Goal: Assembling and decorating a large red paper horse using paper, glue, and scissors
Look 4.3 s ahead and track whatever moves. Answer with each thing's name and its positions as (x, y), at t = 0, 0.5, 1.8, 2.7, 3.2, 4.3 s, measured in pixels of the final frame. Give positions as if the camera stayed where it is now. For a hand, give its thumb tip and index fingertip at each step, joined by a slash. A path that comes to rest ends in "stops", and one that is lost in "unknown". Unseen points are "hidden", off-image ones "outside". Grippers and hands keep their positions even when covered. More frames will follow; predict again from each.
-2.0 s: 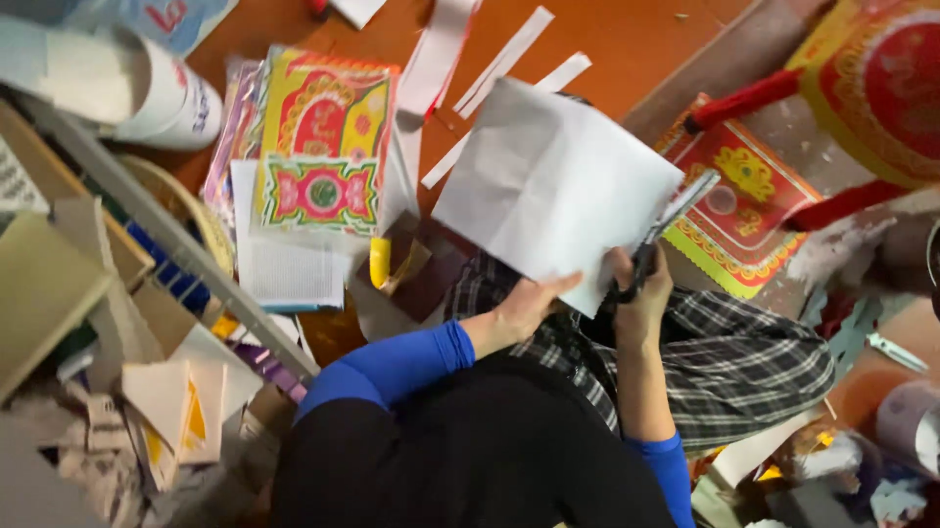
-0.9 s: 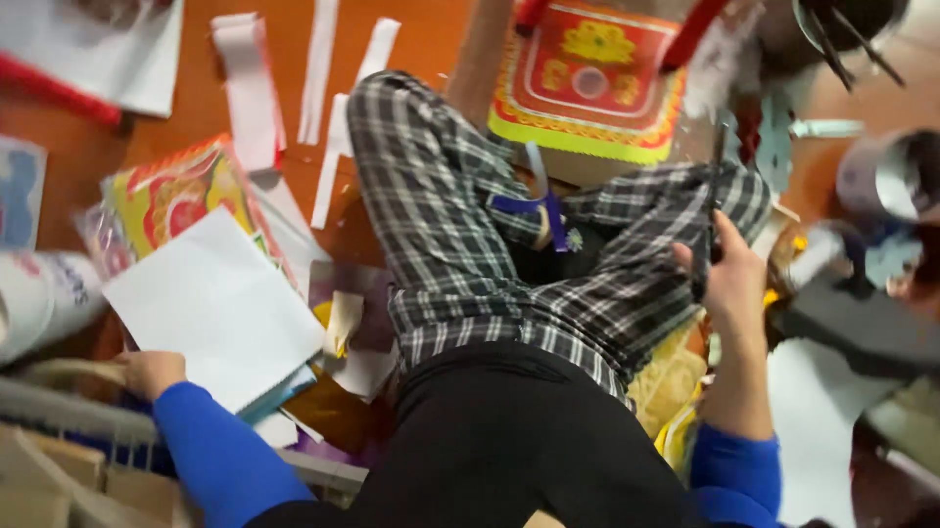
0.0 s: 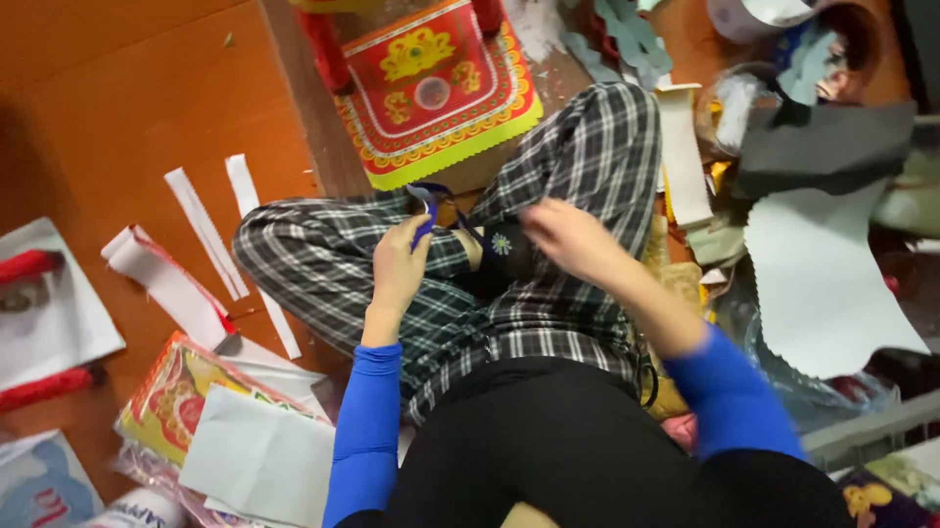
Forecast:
purple foil paper strip: (426, 220) (350, 230) (154, 340) (249, 328) (265, 317) (290, 348)
purple foil strip with white back: (452, 208) (444, 163) (454, 196) (471, 173) (456, 190) (435, 197)
left hand: (428, 238)/(430, 217) (330, 285)/(325, 265) (116, 431)/(87, 423) (280, 354)/(275, 346) (284, 342)/(275, 333) (376, 197)/(394, 191)
right hand: (529, 240)/(534, 226) (468, 178)/(465, 173) (540, 133)/(536, 129) (509, 151)/(503, 146) (480, 172)/(482, 167) outside

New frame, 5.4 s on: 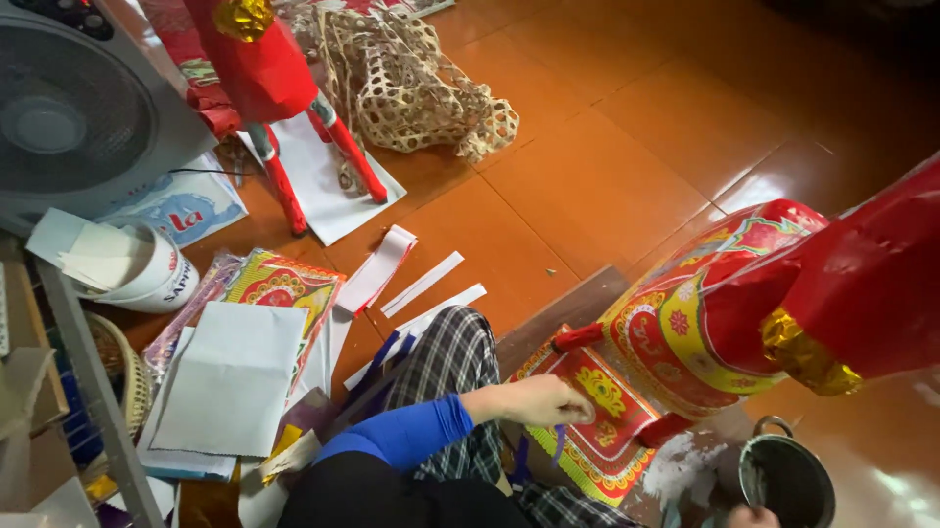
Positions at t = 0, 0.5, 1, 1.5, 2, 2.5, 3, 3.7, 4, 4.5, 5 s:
purple foil strip with white back: (560, 440) (719, 417) (750, 411) (699, 383) (705, 383) (689, 406) (746, 401) (714, 402) (728, 393) (728, 399) (719, 396)
long dark glue brush: hidden (729, 499) outside (892, 479) (811, 310) (738, 307) (516, 308) outside outside outside (923, 447)
left hand: (583, 423)/(586, 423) (774, 406)/(780, 386) (806, 382)/(827, 373) (765, 364)/(777, 359) (763, 363)/(775, 346) (771, 372)/(798, 314) (766, 374)/(785, 314) (764, 376)/(800, 327) (771, 373)/(813, 314) (773, 377)/(803, 317) (783, 380)/(818, 321)
right hand: (714, 493)/(721, 490) (729, 514)/(716, 503) outside outside/(875, 502) (830, 428)/(836, 388) (788, 422)/(795, 377) (608, 409)/(582, 344) (919, 504)/outside outside outside (928, 497)/(929, 481)

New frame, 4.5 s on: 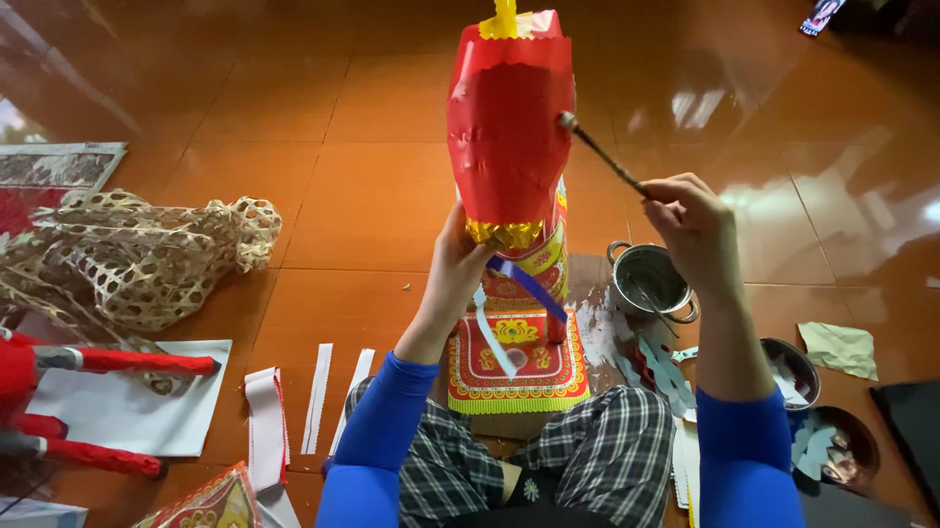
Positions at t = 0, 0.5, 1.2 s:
long dark glue brush: (609, 161) (586, 206) (647, 143)
right hand: (645, 201)/(640, 189) (625, 226)/(616, 218) (667, 187)/(656, 179)

